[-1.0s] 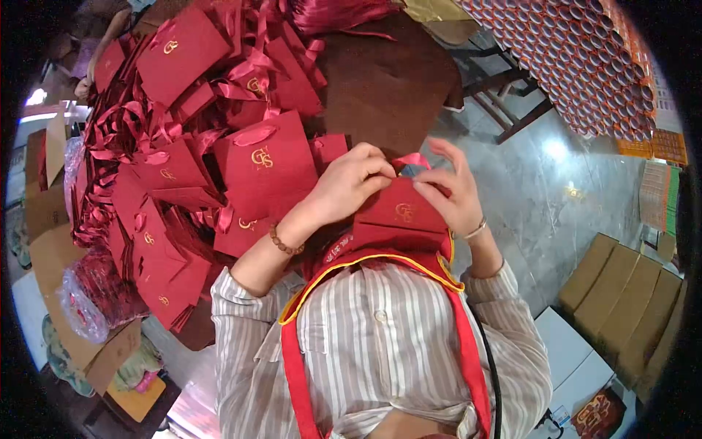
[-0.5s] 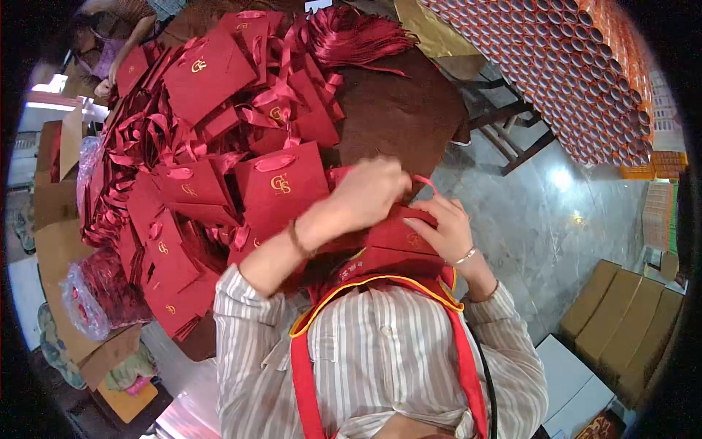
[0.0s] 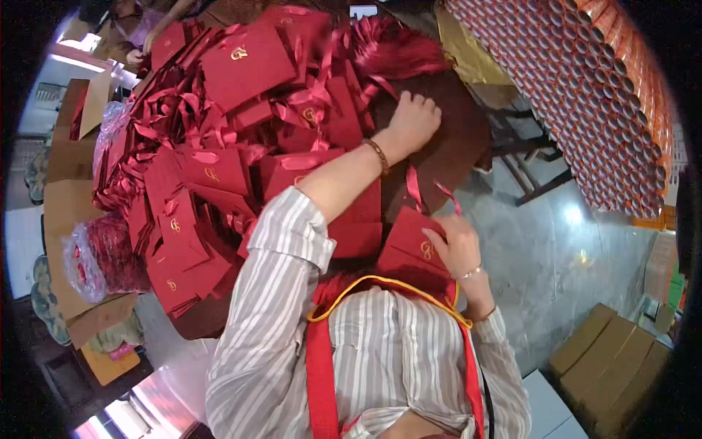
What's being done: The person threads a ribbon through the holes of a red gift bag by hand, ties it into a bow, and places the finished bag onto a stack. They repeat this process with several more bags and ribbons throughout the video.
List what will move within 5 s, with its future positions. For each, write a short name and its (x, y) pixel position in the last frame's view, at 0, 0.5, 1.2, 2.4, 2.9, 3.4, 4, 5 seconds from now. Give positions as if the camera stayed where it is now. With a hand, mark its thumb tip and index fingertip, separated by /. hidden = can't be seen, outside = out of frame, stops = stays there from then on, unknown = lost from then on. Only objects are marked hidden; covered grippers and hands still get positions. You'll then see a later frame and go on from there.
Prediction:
red gift bag with gold logo and ribbon handle: (417, 248) (422, 254) (420, 254) (410, 252) stops
pink-red satin ribbon: (381, 85) (328, 154) (327, 157) (317, 187) (316, 189) (316, 198) (317, 190) (317, 197)
left hand: (430, 120)/(428, 115) (323, 101)/(330, 94) (335, 185)/(346, 187) (383, 228)/(386, 207) (394, 224)/(393, 206) (395, 233)/(398, 220) (369, 215)/(370, 213) (386, 215)/(387, 212)
right hand: (428, 231)/(436, 222) (424, 233)/(425, 228) (418, 227)/(419, 227) (411, 230)/(406, 214) (406, 236)/(404, 223) (406, 228)/(408, 225) (414, 222)/(412, 220) (410, 232)/(412, 232)

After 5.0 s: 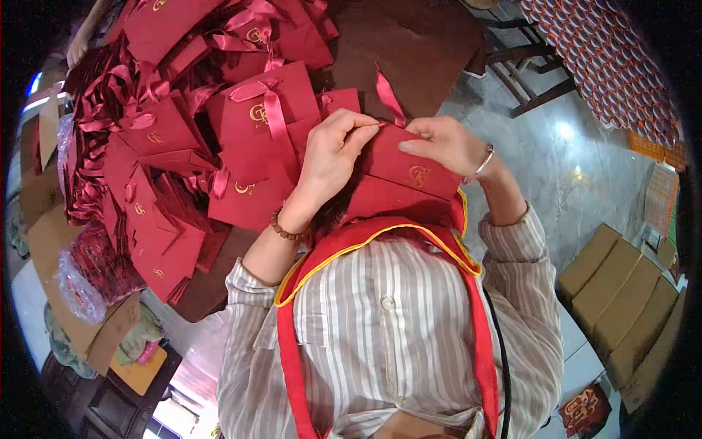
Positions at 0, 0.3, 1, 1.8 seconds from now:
pink-red satin ribbon: (278, 125) (278, 129) (289, 158) (291, 160)
left hand: (370, 129)/(371, 126) (369, 139)/(367, 136) (377, 147)/(376, 142) (386, 147)/(383, 142)
right hand: (404, 147)/(406, 146) (411, 138)/(407, 143) (412, 133)/(404, 137) (410, 146)/(407, 148)

